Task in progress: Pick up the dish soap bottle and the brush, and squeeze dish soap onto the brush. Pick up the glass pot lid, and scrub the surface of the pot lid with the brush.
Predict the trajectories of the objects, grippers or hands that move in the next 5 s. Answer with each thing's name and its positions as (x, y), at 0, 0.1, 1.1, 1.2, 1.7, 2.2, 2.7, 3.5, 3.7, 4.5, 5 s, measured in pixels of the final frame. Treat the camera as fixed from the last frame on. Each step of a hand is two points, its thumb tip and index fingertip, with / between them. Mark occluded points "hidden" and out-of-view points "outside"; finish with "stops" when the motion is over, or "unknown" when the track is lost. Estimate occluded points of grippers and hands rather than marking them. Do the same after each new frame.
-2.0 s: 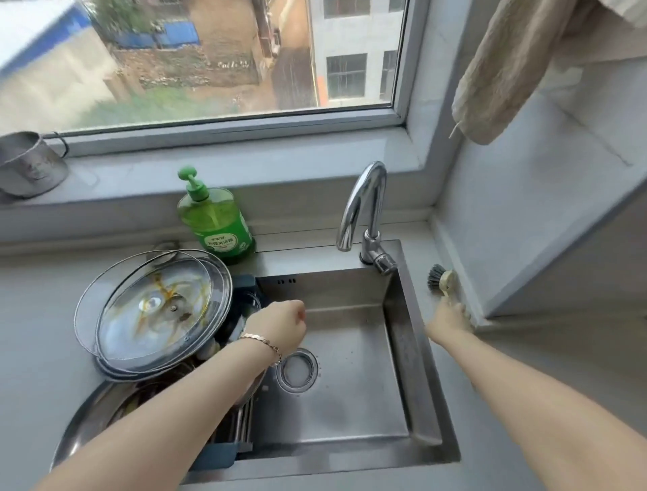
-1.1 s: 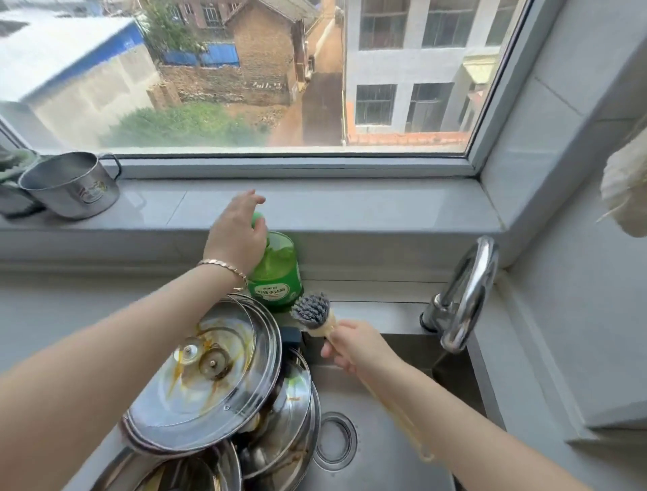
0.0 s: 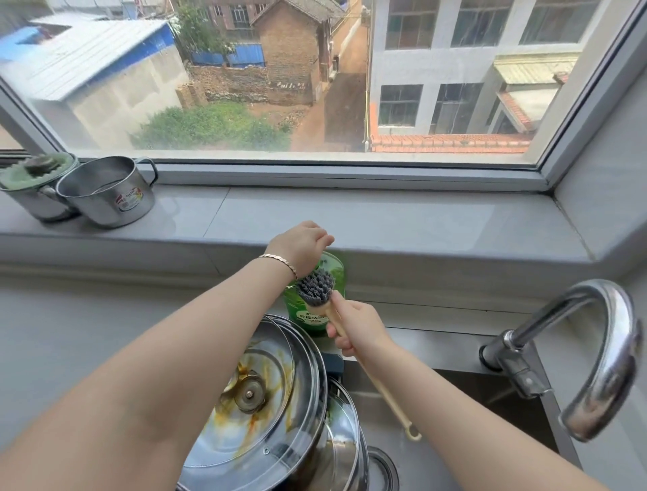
dish brush with cream handle and grey bristles: (342, 329) (344, 332) (411, 488) outside outside outside outside outside outside outside outside
glass pot lid with steel rim and ring knob: (245, 400) (245, 400) (245, 400) (245, 400) (240, 399) (265, 428) outside outside outside outside outside
left hand: (328, 232)/(328, 243) (326, 232)/(320, 239) (257, 433)/(233, 423) (255, 488)/(247, 478) (263, 465)/(254, 448) outside/(230, 463) outside outside outside outside outside
right hand: (331, 290)/(325, 314) (333, 291)/(327, 317) (389, 424)/(392, 475) (388, 445)/outside (401, 477)/outside (440, 485)/outside outside outside outside outside/(447, 490) outside

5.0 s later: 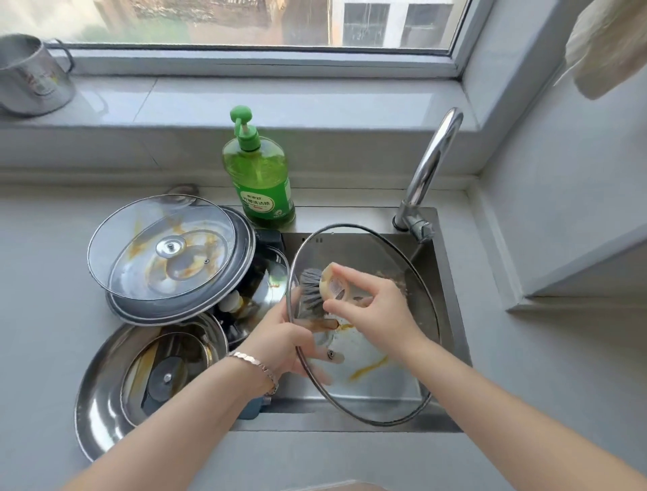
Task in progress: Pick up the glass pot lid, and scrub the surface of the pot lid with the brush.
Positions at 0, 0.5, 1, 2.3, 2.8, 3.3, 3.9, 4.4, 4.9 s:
dish brush with cream handle and grey bristles: (349, 299) (379, 260) (373, 263) (341, 314) (363, 324) (369, 352) (374, 344) (437, 348) (427, 374)
glass pot lid with steel rim and ring knob: (364, 324) (382, 323) (360, 314) (333, 282) (325, 282) (322, 284) (325, 283) (320, 289) (322, 300)
left hand: (317, 355)/(330, 287) (331, 349)/(347, 286) (315, 343)/(330, 278) (295, 331)/(302, 258) (287, 338)/(297, 260) (280, 335)/(294, 261) (284, 335)/(293, 261) (272, 337)/(289, 265) (245, 295)/(277, 257)
right hand: (326, 307)/(329, 267) (353, 257)/(366, 226) (345, 263)/(358, 232) (317, 324)/(320, 283) (336, 330)/(338, 293) (329, 357)/(324, 314) (331, 344)/(328, 303) (389, 337)/(385, 306) (397, 326)/(392, 316)

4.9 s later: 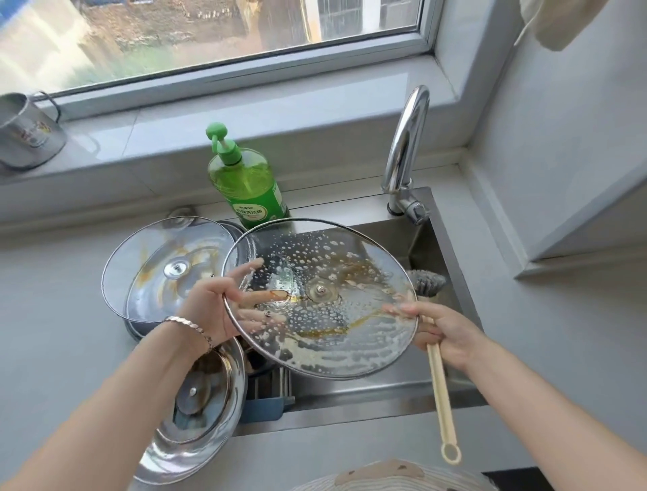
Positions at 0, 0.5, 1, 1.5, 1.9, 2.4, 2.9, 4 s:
dish brush with cream handle and grey bristles: (435, 354) (401, 348) (435, 320) (422, 308) (424, 300) (401, 341) (411, 358) (429, 337)
glass pot lid with steel rim and ring knob: (320, 298) (329, 261) (311, 275) (329, 289) (332, 291) (324, 286) (326, 290) (344, 315)
left hand: (244, 305)/(272, 263) (339, 326)/(335, 303) (312, 347)/(283, 276) (310, 364)/(303, 281) (310, 366)/(306, 284) (297, 362)/(298, 281) (299, 362)/(294, 283) (306, 367)/(313, 296)
right hand: (399, 311)/(393, 303) (380, 311)/(386, 300) (365, 299)/(360, 274) (358, 292)/(357, 267) (367, 281)/(371, 257) (346, 342)/(337, 308) (356, 366)/(344, 334) (374, 323)/(371, 295)

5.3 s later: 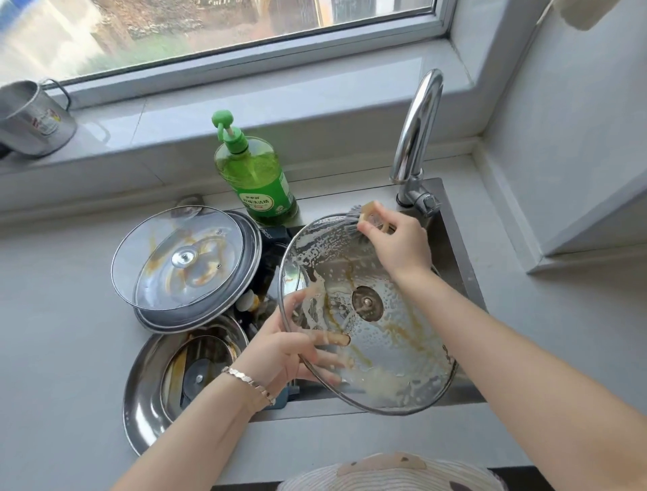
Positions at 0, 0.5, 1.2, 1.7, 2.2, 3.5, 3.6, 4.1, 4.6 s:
dish brush with cream handle and grey bristles: (382, 229) (397, 303) (458, 370) (457, 345) (432, 285) (383, 246) (380, 249) (401, 265) (391, 318)
glass pot lid with steel rim and ring knob: (367, 312) (347, 296) (359, 294) (400, 288) (371, 316) (340, 316) (341, 316) (336, 304) (336, 307)
left hand: (315, 363)/(329, 293) (314, 350)/(319, 284) (305, 336)/(319, 289) (433, 362)/(416, 298) (336, 264)/(360, 279) (315, 264)/(338, 282) (317, 264)/(339, 284) (307, 257)/(333, 275) (289, 254)/(320, 271)
right hand: (358, 218)/(374, 197) (357, 292)/(362, 262) (426, 297)/(420, 301) (436, 302)/(455, 302) (390, 255)/(411, 241) (357, 233)/(367, 203) (354, 239)/(362, 207) (376, 252)/(383, 224) (342, 307)/(339, 262)

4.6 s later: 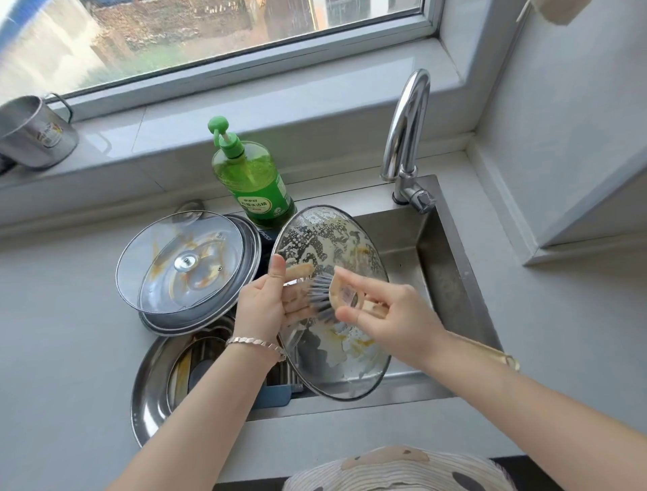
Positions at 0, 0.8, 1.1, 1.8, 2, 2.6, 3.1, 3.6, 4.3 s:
dish brush with cream handle and grey bristles: (384, 312) (370, 318) (360, 290) (372, 296) (375, 344) (375, 279) (380, 275) (384, 277) (376, 305)
glass pot lid with steel rim and ring knob: (332, 303) (327, 303) (332, 315) (321, 289) (318, 286) (322, 302) (327, 300) (328, 291) (318, 281)
left hand: (285, 253)/(316, 269) (278, 254)/(308, 271) (268, 254)/(300, 277) (260, 253)/(289, 267) (255, 253)/(279, 268) (266, 255)/(297, 271) (275, 254)/(302, 271) (266, 251)/(293, 264) (257, 248)/(282, 261)
right hand: (337, 302)/(333, 259) (298, 314)/(289, 267) (285, 290)/(274, 248) (333, 294)/(335, 254) (313, 346)/(305, 303) (351, 268)/(359, 252) (363, 259)/(370, 246) (365, 262)/(375, 240) (355, 300)/(360, 266)

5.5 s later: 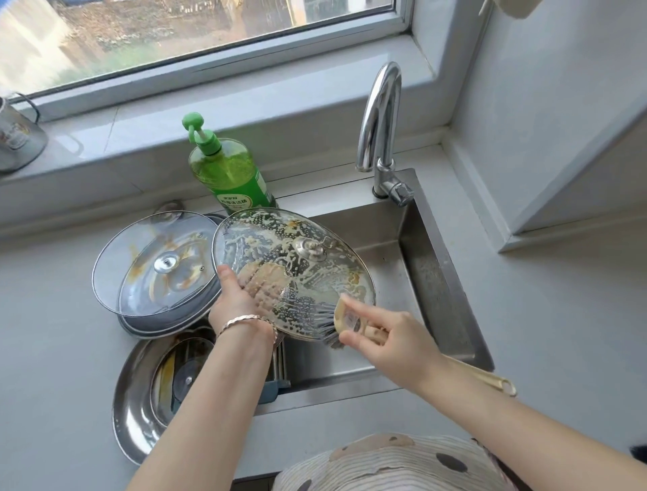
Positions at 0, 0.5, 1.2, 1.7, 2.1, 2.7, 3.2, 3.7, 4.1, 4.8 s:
dish brush with cream handle and grey bristles: (389, 339) (414, 308) (413, 288) (393, 275) (383, 280) (381, 284) (394, 321) (407, 330) (420, 302) (409, 260)
glass pot lid with steel rim and ring knob: (293, 273) (303, 272) (350, 299) (342, 273) (321, 279) (320, 279) (311, 267) (301, 261) (306, 262) (315, 265)
left hand: (220, 261)/(248, 276) (229, 256)/(253, 273) (286, 242)/(297, 265) (296, 253)/(317, 255) (262, 268)/(306, 270) (255, 267)/(303, 273) (238, 264)/(289, 267) (227, 259)/(275, 263) (231, 257)/(278, 267) (235, 255)/(287, 270)
right hand: (341, 333)/(337, 293) (392, 301)/(392, 279) (373, 277)/(380, 290) (370, 253)/(365, 264) (349, 282)/(365, 237) (365, 271)/(366, 244) (338, 303)/(331, 269) (345, 322)/(333, 289) (372, 285)/(367, 250) (391, 254)/(393, 230)

